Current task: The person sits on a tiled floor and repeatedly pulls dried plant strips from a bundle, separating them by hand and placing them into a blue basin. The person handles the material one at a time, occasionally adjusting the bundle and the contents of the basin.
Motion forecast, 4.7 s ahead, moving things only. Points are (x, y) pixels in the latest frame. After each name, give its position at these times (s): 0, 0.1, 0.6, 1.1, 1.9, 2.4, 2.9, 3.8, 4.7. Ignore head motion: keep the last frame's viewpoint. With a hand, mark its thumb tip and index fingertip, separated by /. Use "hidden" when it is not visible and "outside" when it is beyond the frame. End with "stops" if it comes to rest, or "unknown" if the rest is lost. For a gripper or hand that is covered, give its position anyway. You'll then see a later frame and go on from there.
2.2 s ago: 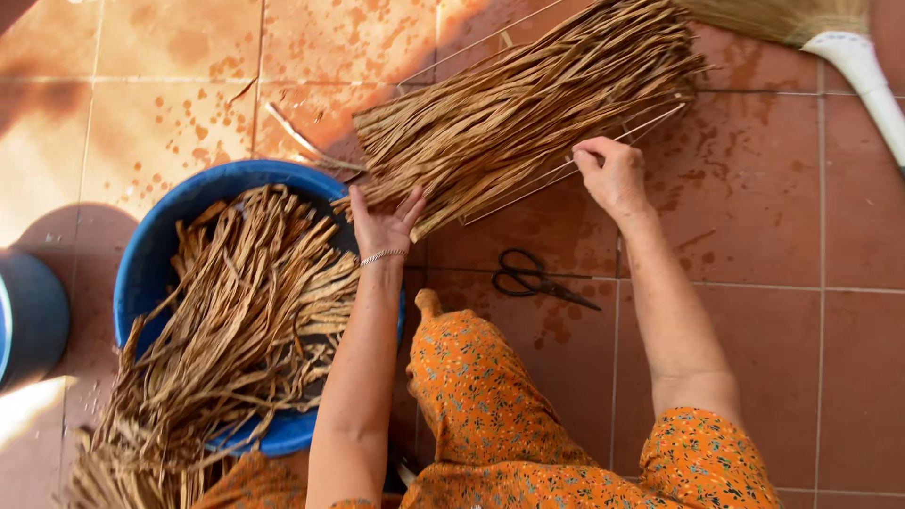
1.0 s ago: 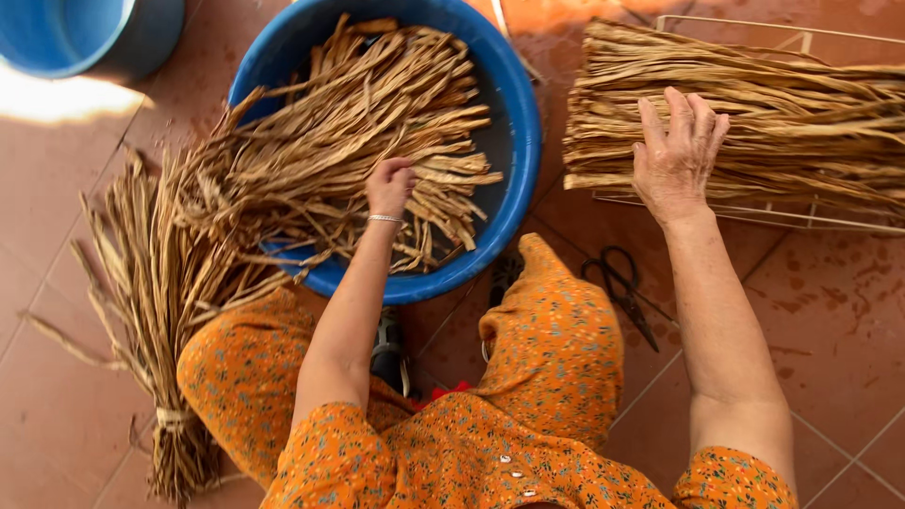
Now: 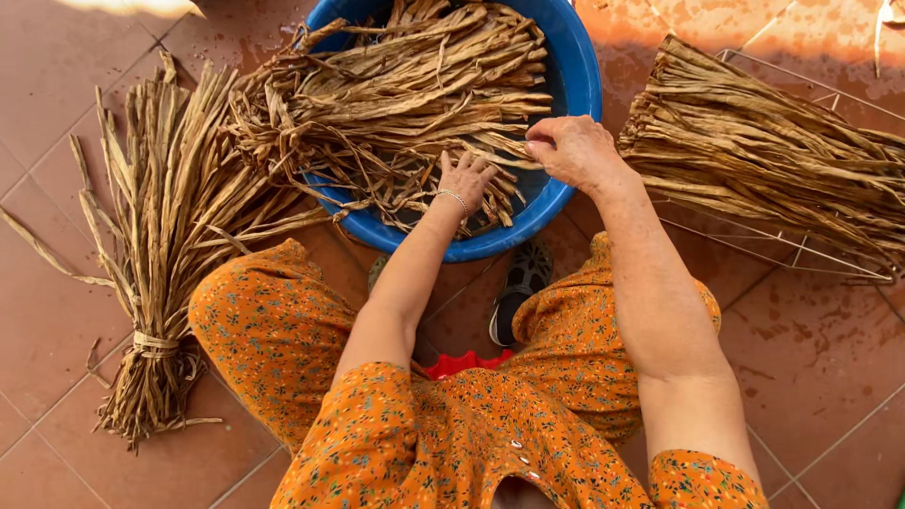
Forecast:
small bunch of long dried plant strips: hidden hidden (493, 138) (493, 145) (618, 115) (629, 172) (654, 192) (613, 176) (593, 186)
left hand: (476, 186)/(492, 167) (474, 191)/(482, 182) (476, 155)/(477, 156) (488, 161)/(483, 145) (607, 132)/(597, 133) (565, 213)/(559, 218) (458, 224)/(457, 224) (476, 182)/(484, 165) (606, 92)/(613, 97)
right hand: (529, 149)/(530, 140) (531, 151)/(530, 143) (526, 157)/(532, 154) (507, 139)/(513, 142) (694, 26)/(668, 50) (858, 37)/(835, 68) (902, 106)/(876, 119) (745, 62)/(723, 67) (622, 71)/(594, 70)

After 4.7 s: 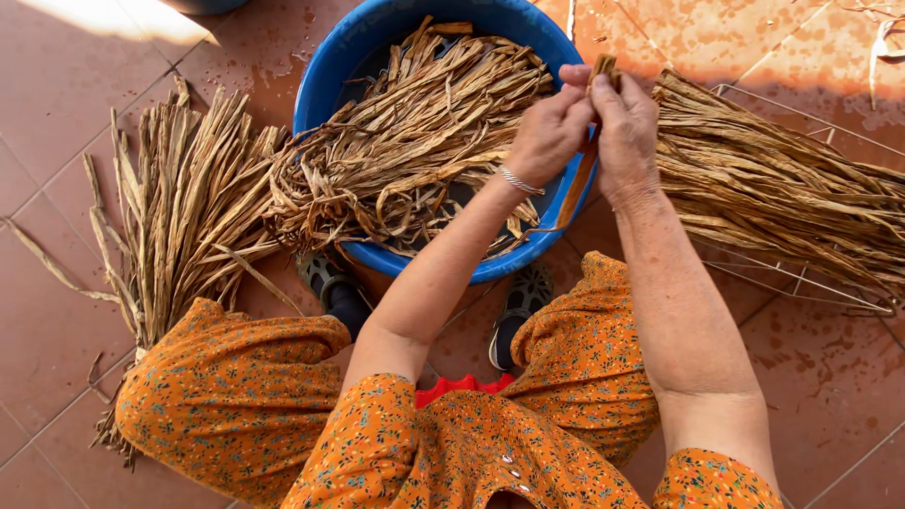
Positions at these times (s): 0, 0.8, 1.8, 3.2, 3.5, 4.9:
small bunch of long dried plant strips: (578, 184) (655, 168) (652, 207) (596, 176) (591, 160) (664, 194)
left hand: (591, 95)/(598, 101) (598, 190)/(594, 189) (463, 245)/(467, 250) (558, 108)/(563, 101) (608, 89)/(614, 96) (504, 247)/(501, 249)
right hand: (605, 74)/(580, 73) (783, 69)/(767, 69) (894, 140)/(870, 136) (575, 70)/(574, 74) (651, 34)/(622, 60) (864, 101)/(832, 105)

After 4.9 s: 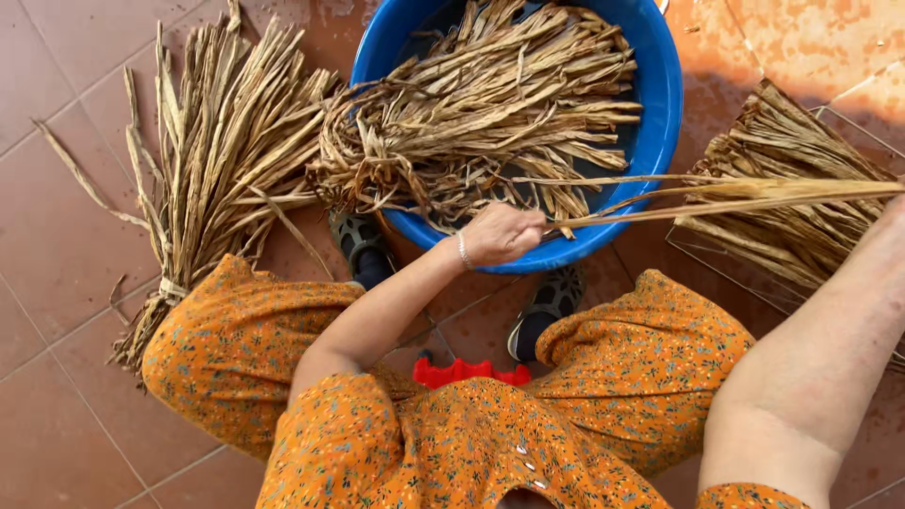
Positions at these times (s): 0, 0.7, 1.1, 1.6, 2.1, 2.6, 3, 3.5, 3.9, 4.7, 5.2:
small bunch of long dried plant strips: (721, 198) (718, 174) (699, 206) (731, 182) (711, 192) (688, 178) (680, 170) (685, 168) (718, 154) (716, 175) (743, 206)
left hand: (542, 230)/(538, 231) (482, 196)/(479, 198) (522, 155)/(526, 154) (529, 139)/(527, 135) (559, 78)/(555, 88) (696, 90)/(701, 73) (722, 62)/(716, 91) (731, 58)/(724, 100) (688, 158)/(675, 181) (579, 216)/(572, 227) (520, 226)/(516, 235)
right hand: outside outside (885, 87)/(846, 119) (892, 55)/(847, 87) (760, 56)/(734, 74) (736, 51)/(742, 54) (768, 34)/(730, 38) (797, 18)/(760, 30) (888, 44)/(860, 44) outside outside

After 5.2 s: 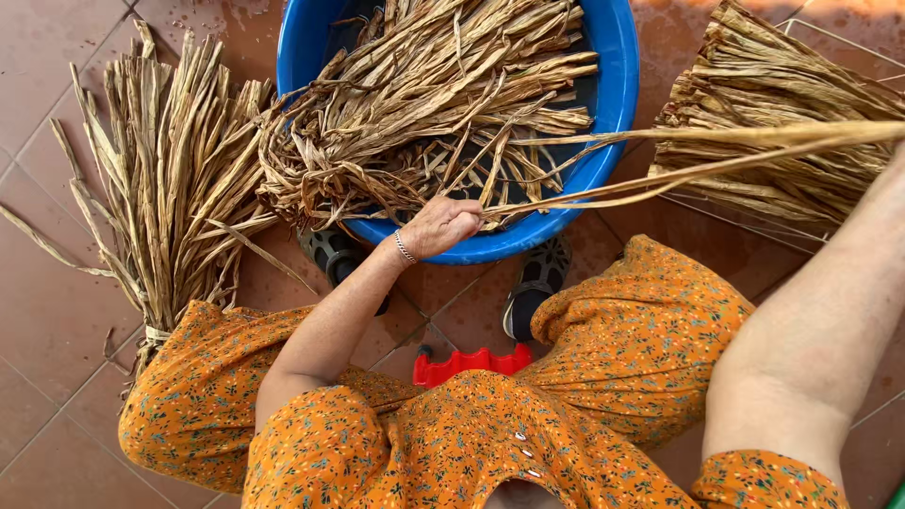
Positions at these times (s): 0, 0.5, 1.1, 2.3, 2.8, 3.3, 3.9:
small bunch of long dried plant strips: (700, 156) (695, 160) (678, 159) (600, 62) (622, 72) (604, 89) (614, 137)
left hand: (473, 219)/(472, 228) (451, 196)/(459, 190) (541, 115)/(547, 92) (596, 30)/(609, 40) unknown
right hand: outside outside/(904, 52) (687, 16)/(681, 28) outside outside/(654, 6) outside (789, 20)/(758, 37)

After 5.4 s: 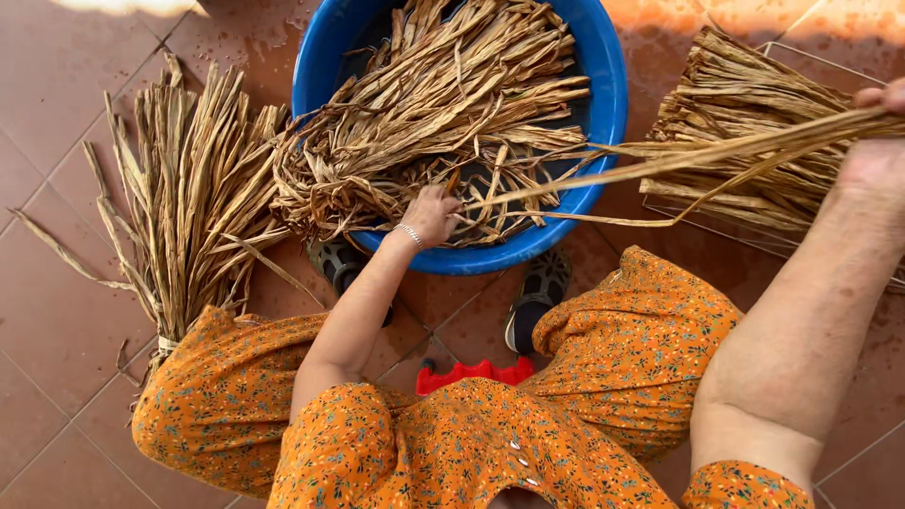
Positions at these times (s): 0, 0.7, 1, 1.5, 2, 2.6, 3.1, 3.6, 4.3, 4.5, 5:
small bunch of long dried plant strips: hidden (636, 163) (634, 151) (614, 181) (560, 179) (541, 188) (535, 188) (608, 125) (667, 141) (681, 147) (650, 129)
left hand: (459, 213)/(460, 207) (471, 146)/(473, 140) (489, 154)/(487, 128) (511, 112)/(507, 93) (511, 217)/(514, 187) (491, 135)/(487, 97) (514, 130)/(527, 126) (588, 171)/(592, 172) (522, 232)/(521, 235) (479, 232)/(478, 236) (543, 243)/(507, 128)

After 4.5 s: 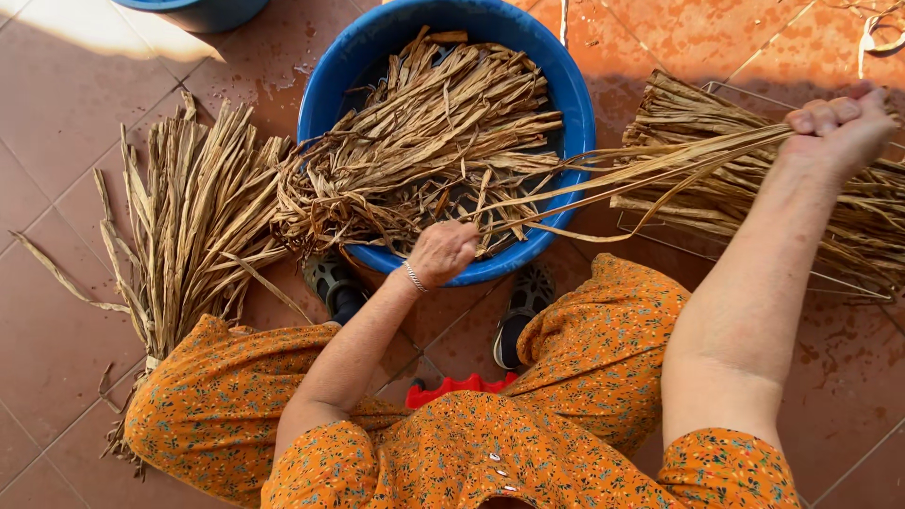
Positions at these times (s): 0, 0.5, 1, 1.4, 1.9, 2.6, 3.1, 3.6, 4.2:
small bunch of long dried plant strips: (636, 173) (602, 142) (553, 133) (475, 201) (469, 220) (476, 86) (407, 93) (344, 113) (304, 131)
left hand: (464, 240)/(463, 244) (520, 249)/(490, 148) (464, 182)/(464, 179) (437, 225)/(438, 216) (440, 249)/(447, 221) (497, 68)/(502, 70) unknown
right hand: (879, 97)/(867, 93) (745, 50)/(706, 52) (699, 3)/(694, 57) (501, 166)/(492, 158) (508, 209)/(492, 204) (502, 41)/(474, 27) (407, 116)/(400, 134) (419, 165)/(419, 159) (438, 174)/(436, 167)

